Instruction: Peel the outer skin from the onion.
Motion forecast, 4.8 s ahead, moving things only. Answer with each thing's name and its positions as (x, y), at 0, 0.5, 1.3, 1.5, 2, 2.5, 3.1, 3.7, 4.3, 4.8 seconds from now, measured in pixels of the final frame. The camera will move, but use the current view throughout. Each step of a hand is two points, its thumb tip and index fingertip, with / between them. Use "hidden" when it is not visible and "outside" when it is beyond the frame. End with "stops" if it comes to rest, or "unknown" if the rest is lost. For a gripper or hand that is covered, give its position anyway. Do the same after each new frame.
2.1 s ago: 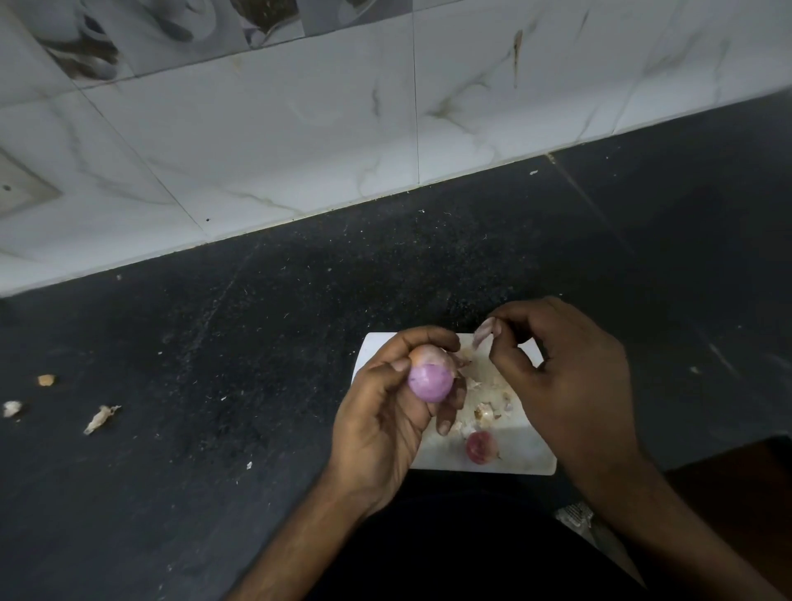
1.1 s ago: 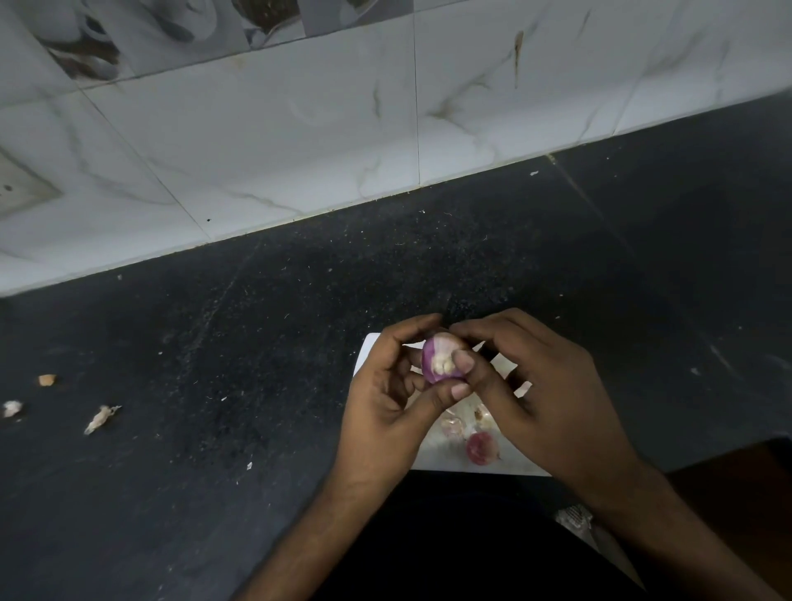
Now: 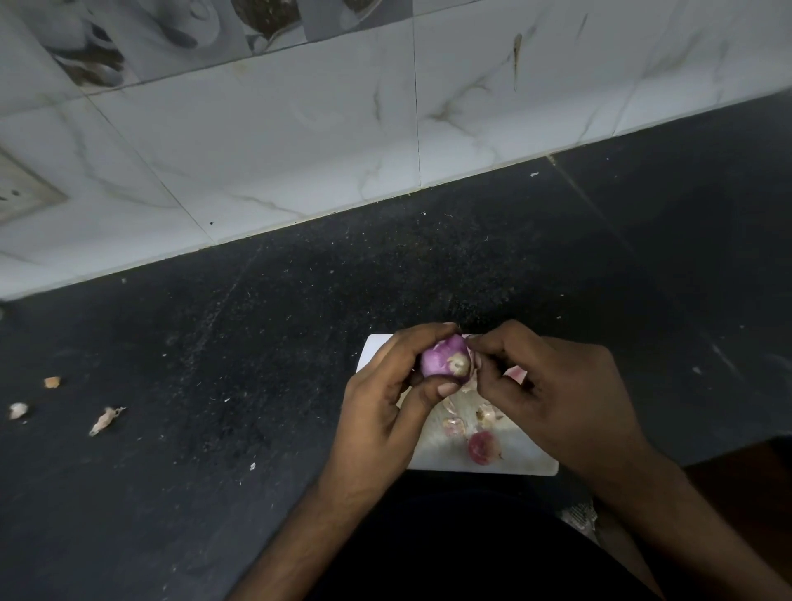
small purple onion: (445, 359) (445, 351) (426, 344) (410, 338) (424, 346) (429, 346) (437, 352) (402, 339) (431, 360) (398, 352)
papery onion skin: hidden hidden (465, 342) (471, 332) hidden hidden hidden (471, 376) stops
left hand: (445, 370)/(445, 328) (449, 367)/(445, 323) (411, 349)/(426, 317) (392, 342)/(412, 314) (404, 343)/(426, 317) (408, 346)/(435, 320) (418, 349)/(442, 321) (380, 335)/(415, 317) (409, 339)/(466, 343) (366, 332)/(422, 337)
right hand: (480, 355)/(471, 350) (465, 347)/(471, 342) (474, 352)/(485, 357) (483, 345)/(492, 351) (458, 347)/(452, 330) (462, 346)/(458, 352) (464, 343)/(460, 348) (491, 331)/(473, 327) (453, 352)/(451, 348) (474, 366)/(455, 346)

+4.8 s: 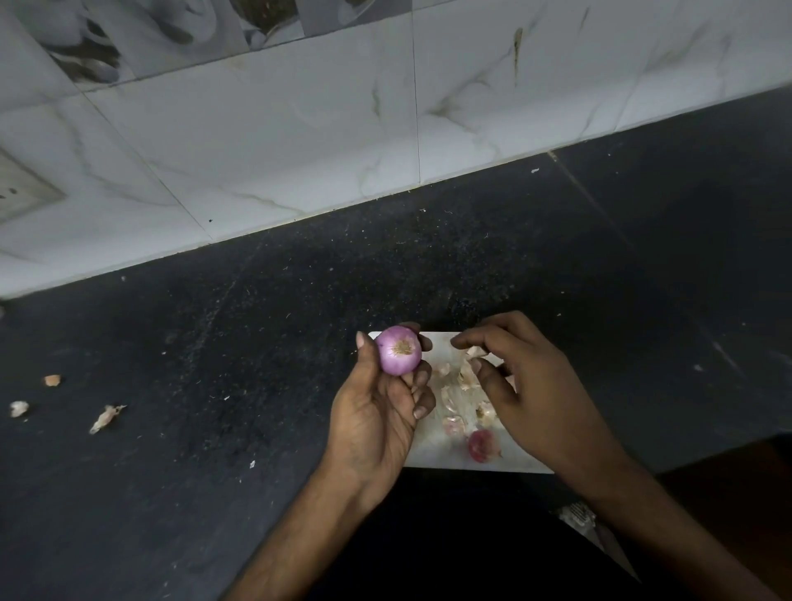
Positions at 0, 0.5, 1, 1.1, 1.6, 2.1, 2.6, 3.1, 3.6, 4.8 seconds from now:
small purple onion: (397, 351) (426, 359) (429, 360) (430, 358) (430, 356) (435, 351) (437, 355) (431, 346) (438, 366) (447, 357)
left hand: (365, 330)/(421, 335) (399, 338)/(455, 342) (402, 340)/(456, 338) (403, 339)/(453, 333) (415, 341)/(448, 329) (423, 342)/(443, 324) (429, 340)/(450, 327) (412, 342)/(437, 315) (418, 356)/(456, 323) (462, 379)/(444, 320)
right hand: (474, 364)/(454, 344) (448, 363)/(438, 347) (460, 360)/(454, 355) (465, 347)/(458, 347) (468, 358)/(456, 342) (472, 349)/(464, 345) (465, 356)/(452, 351) (489, 330)/(482, 342) (452, 366)/(451, 348) (470, 350)/(458, 334)

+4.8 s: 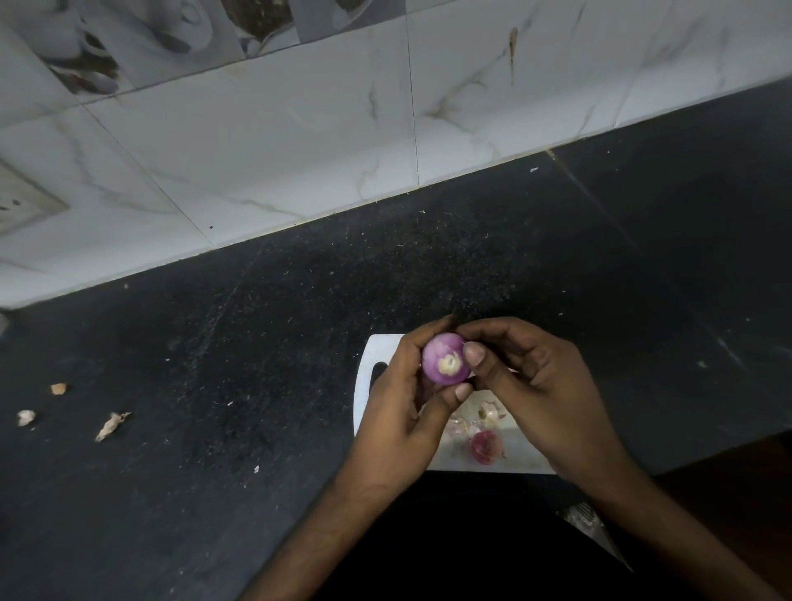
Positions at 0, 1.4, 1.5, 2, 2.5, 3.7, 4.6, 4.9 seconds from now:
small purple onion: (447, 359) (441, 357) (438, 358) (426, 355) (440, 362) (428, 363) (431, 361) (435, 361)
left hand: (462, 381)/(443, 322) (450, 374)/(443, 331) (449, 377)/(440, 333) (441, 373)/(428, 330) (450, 382)/(443, 331) (447, 383)/(435, 335) (434, 363)/(446, 339) (440, 365)/(450, 341)
right hand: (470, 352)/(458, 336) (470, 356)/(467, 346) (465, 354)/(463, 351) (491, 338)/(472, 329) (472, 354)/(463, 340) (478, 347)/(477, 358) (461, 368)/(453, 356) (467, 365)/(461, 359)

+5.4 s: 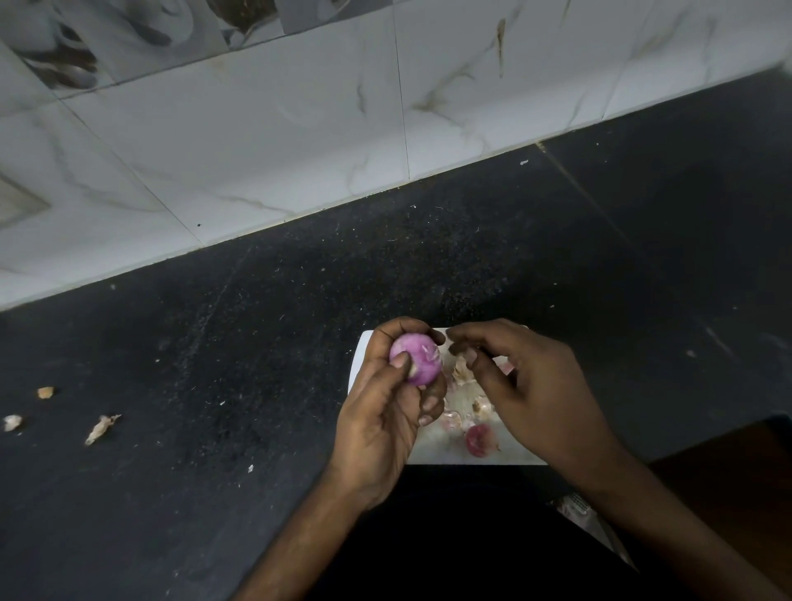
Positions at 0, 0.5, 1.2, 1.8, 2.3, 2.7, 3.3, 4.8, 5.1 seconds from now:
small purple onion: (415, 358) (421, 363) (422, 364) (419, 362) (418, 353) (425, 363) (416, 360) (432, 362) (437, 361)
left hand: (409, 354)/(430, 333) (424, 357)/(439, 338) (418, 356)/(440, 338) (418, 359)/(437, 337) (413, 345)/(435, 328) (423, 353)/(444, 343) (405, 347)/(438, 336) (426, 348)/(452, 336) (438, 356)/(455, 336)
right hand: (471, 350)/(449, 329) (452, 367)/(443, 353) (455, 363)/(445, 355) (452, 361)/(445, 358) (455, 354)/(443, 349) (458, 370)/(449, 364) (473, 343)/(477, 346) (460, 347)/(450, 353) (461, 348)/(449, 350)

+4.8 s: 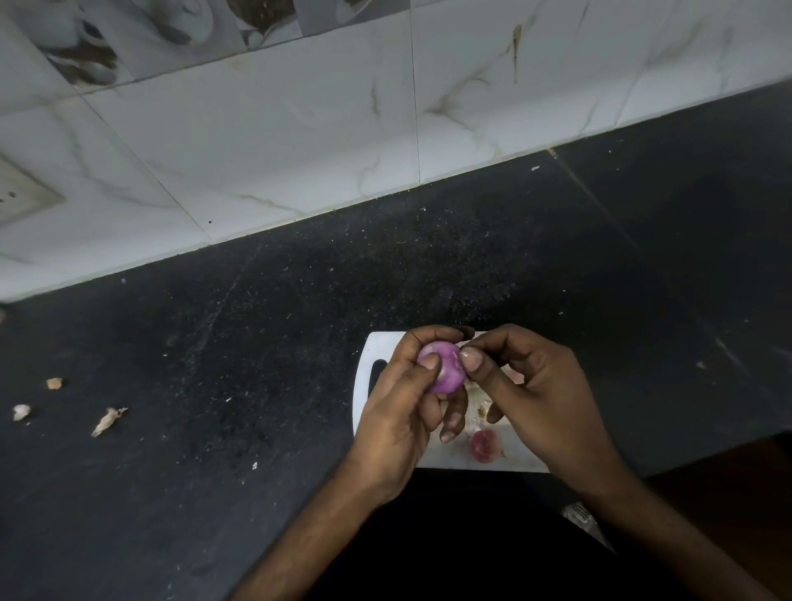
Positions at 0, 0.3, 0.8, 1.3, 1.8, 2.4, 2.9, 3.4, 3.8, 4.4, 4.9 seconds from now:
small purple onion: (442, 367) (446, 366) (449, 362) (446, 364) (452, 372) (447, 373) (447, 373) (451, 377) (445, 369) (441, 382) (441, 384)
left hand: (436, 353)/(463, 341) (448, 360)/(466, 342) (477, 388)/(444, 342) (468, 370)/(456, 347) (476, 387)/(461, 348) (462, 379)/(457, 352) (465, 371)/(460, 355) (442, 349)/(468, 358) (420, 337)/(460, 350) (409, 339)/(467, 382) (425, 337)/(455, 399)
right hand: (471, 353)/(460, 358) (471, 354)/(458, 355) (475, 358)/(464, 340) (469, 363)/(468, 358) (469, 366)/(463, 372) (475, 365)/(469, 378) (461, 369)/(449, 354) (455, 357)/(457, 366) (500, 326)/(480, 354) (448, 375)/(433, 353) (458, 358)/(452, 368)

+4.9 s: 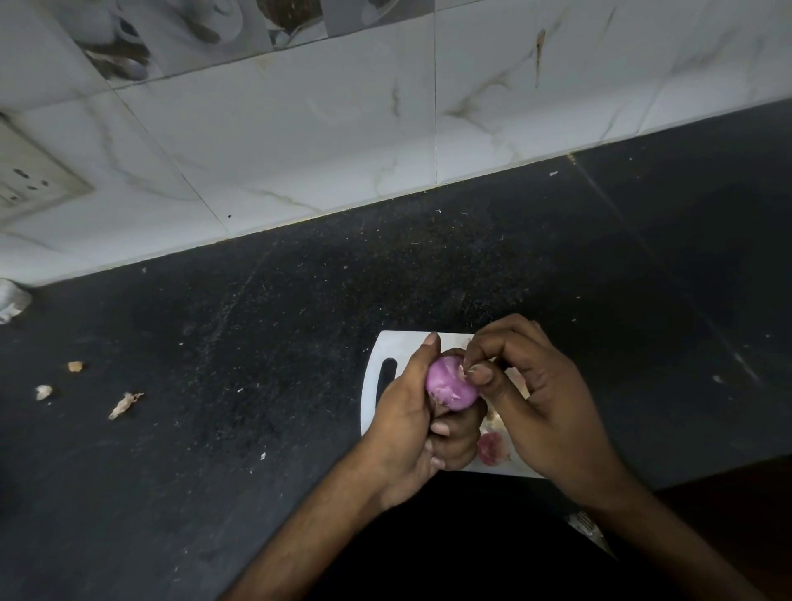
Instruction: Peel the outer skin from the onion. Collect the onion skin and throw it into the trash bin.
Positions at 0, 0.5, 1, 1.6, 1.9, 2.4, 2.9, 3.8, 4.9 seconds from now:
small purple onion: (452, 383) (448, 384) (448, 396) (448, 384) (468, 387) (485, 385) (465, 393) (509, 356) (518, 345)
left hand: (437, 336)/(465, 399) (431, 332)/(465, 406) (441, 343)/(462, 410) (439, 339)/(470, 386) (468, 353)/(473, 384) (497, 373)/(494, 377) (501, 409)/(479, 373) (465, 370)/(468, 369) (489, 390)/(504, 377)
right hand: (470, 358)/(463, 368) (466, 375)/(456, 354) (469, 385)/(462, 390) (481, 363)/(472, 347) (492, 354)/(483, 359) (507, 375)/(508, 384) (531, 378)/(522, 390) (518, 348)/(511, 343) (501, 351)/(513, 331)

